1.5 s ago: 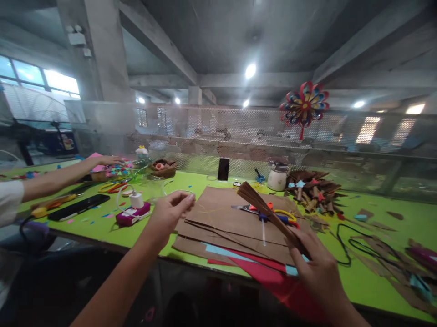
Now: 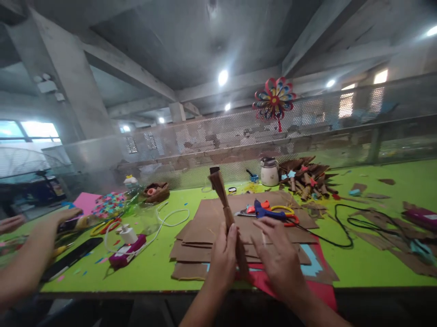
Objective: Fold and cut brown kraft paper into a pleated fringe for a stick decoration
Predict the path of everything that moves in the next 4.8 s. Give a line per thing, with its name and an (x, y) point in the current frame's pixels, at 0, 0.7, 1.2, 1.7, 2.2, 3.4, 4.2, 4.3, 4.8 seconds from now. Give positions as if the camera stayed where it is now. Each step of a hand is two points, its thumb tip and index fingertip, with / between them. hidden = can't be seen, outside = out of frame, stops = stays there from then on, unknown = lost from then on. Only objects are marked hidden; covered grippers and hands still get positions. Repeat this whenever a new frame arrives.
pleated brown paper stick: (229, 218) (212, 224) (199, 227) (193, 223) (211, 232) (229, 253) (215, 229) (215, 228) (221, 220)
yellow string: (253, 241) (242, 198) (209, 249) (204, 254) (215, 259) (243, 296) (260, 269) (266, 271) (262, 229)
left hand: (238, 225)/(240, 230) (214, 236)/(221, 237) (204, 231)/(212, 236) (195, 231)/(208, 231) (211, 244)/(222, 266) (242, 285)/(253, 292) (227, 239)/(235, 227) (231, 240)/(235, 239) (228, 225)/(228, 229)
right hand: (256, 235)/(252, 218) (244, 208)/(238, 219) (224, 286)/(219, 300) outside (198, 246)/(199, 253) (226, 251)/(223, 262) (230, 244)/(233, 251) (234, 243)/(238, 252) (260, 232)/(269, 239)

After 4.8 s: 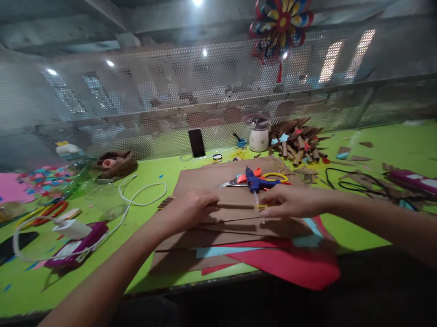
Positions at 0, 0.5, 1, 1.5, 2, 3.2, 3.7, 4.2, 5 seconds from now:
yellow string: (259, 207) (257, 202) (251, 208) (250, 206) (259, 206) stops
left hand: (217, 208)/(218, 212) (219, 204)/(215, 210) (216, 206)/(215, 210) (214, 201)/(215, 204) (212, 205)/(209, 209) (240, 199)/(237, 205) (233, 205)/(229, 212) (218, 187)/(220, 186) (220, 189)/(216, 188)
right hand: (262, 215)/(271, 221) (274, 194)/(276, 203) (250, 192)/(263, 193) (251, 198)/(241, 199) (290, 197)/(291, 203) unknown

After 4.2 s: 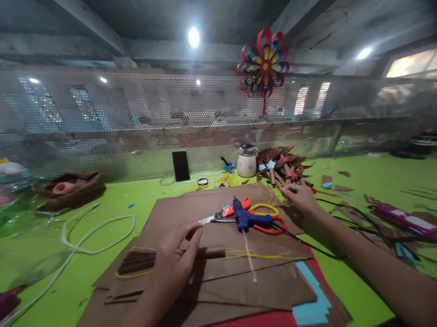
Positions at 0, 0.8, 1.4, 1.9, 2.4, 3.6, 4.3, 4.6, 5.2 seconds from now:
red paper sheet: (266, 320) (266, 320) (266, 320) (266, 320) (266, 320) (266, 320) outside (297, 324) (270, 248)
left hand: (200, 233)/(203, 230) (203, 233)/(198, 229) (204, 231)/(201, 230) (203, 231)/(203, 232) (203, 232)/(204, 234) (216, 244)/(217, 243) outside/(249, 291) outside/(217, 287) (244, 292)/(248, 288)
right hand: (278, 188)/(281, 196) (273, 195)/(274, 192) (272, 199)/(272, 197) (272, 200)/(275, 205) (275, 206)/(279, 213) (299, 226)/(294, 221) outside outside (331, 267)/(319, 270)

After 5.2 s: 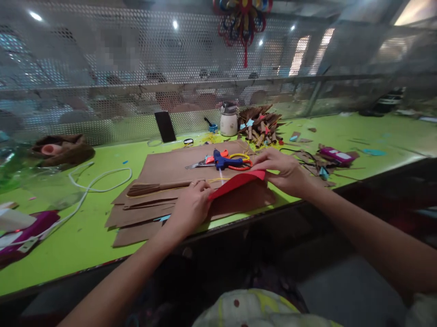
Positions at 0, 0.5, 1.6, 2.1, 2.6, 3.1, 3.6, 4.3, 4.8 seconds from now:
red paper sheet: (238, 182) (234, 176) (231, 174) (229, 172) (227, 169) (225, 164) (225, 163) (225, 162) (241, 178)
left hand: (212, 196)/(216, 197) (209, 192)/(210, 197) (210, 192)/(212, 191) (210, 193)/(213, 195) (208, 191)/(210, 193) (207, 189)/(208, 192) (206, 187)/(209, 187) (207, 187)/(210, 185) (209, 194)/(210, 195)
right hand: (259, 170)/(252, 173) (267, 205)/(262, 203) (250, 203)/(245, 202) (246, 179)/(246, 182) (252, 189)/(247, 187) (241, 189)/(240, 191) (260, 175)/(256, 178) (249, 183)/(244, 182) (257, 193)/(254, 194)

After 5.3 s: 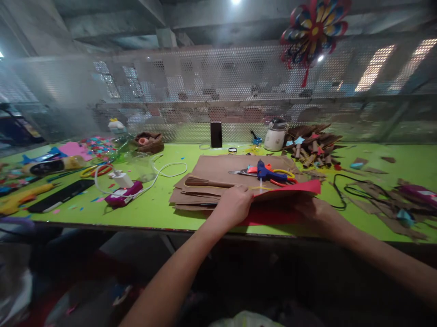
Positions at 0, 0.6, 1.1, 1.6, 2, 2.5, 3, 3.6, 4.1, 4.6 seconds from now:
red paper sheet: (290, 189) (284, 179) (277, 238) stops
brown kraft paper sheets: (232, 178) (231, 179) (231, 185) (232, 182) (229, 181) (240, 188) (240, 187) (238, 181) (236, 178) (238, 177)
right hand: (300, 209)/(289, 209) (304, 204)/(295, 204) (229, 216)/(227, 212) (217, 203)/(216, 204) (219, 193)/(221, 192) (213, 207)/(213, 206) (226, 199)/(225, 200) (230, 186)/(228, 187) (231, 188)/(228, 192) (231, 190)/(228, 193)

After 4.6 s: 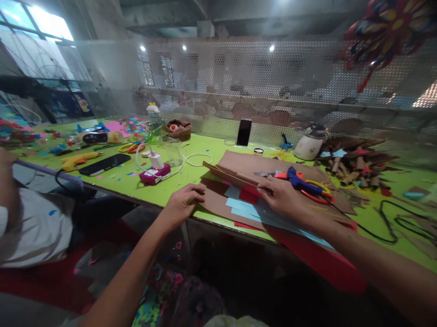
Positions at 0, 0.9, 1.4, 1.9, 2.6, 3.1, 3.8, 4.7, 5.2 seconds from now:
brown kraft paper sheets: (270, 177) (268, 186) (272, 186) (262, 177) (260, 181) (257, 179) (264, 186) (269, 185) (268, 188)
left hand: (199, 200)/(207, 203) (196, 191)/(203, 190) (221, 197)/(222, 200) (220, 197)/(221, 199) (208, 178)/(211, 176) (219, 160)/(221, 163) (208, 172)/(209, 173) (208, 188)/(200, 169) (208, 189)/(202, 171)
right hand: (261, 189)/(257, 192) (266, 215)/(256, 211) (269, 209)/(265, 211) (285, 186)/(286, 189) (279, 197)/(281, 205) (284, 197)/(285, 205) (292, 215)/(287, 220) (286, 217)/(284, 222) (281, 218)/(280, 215)

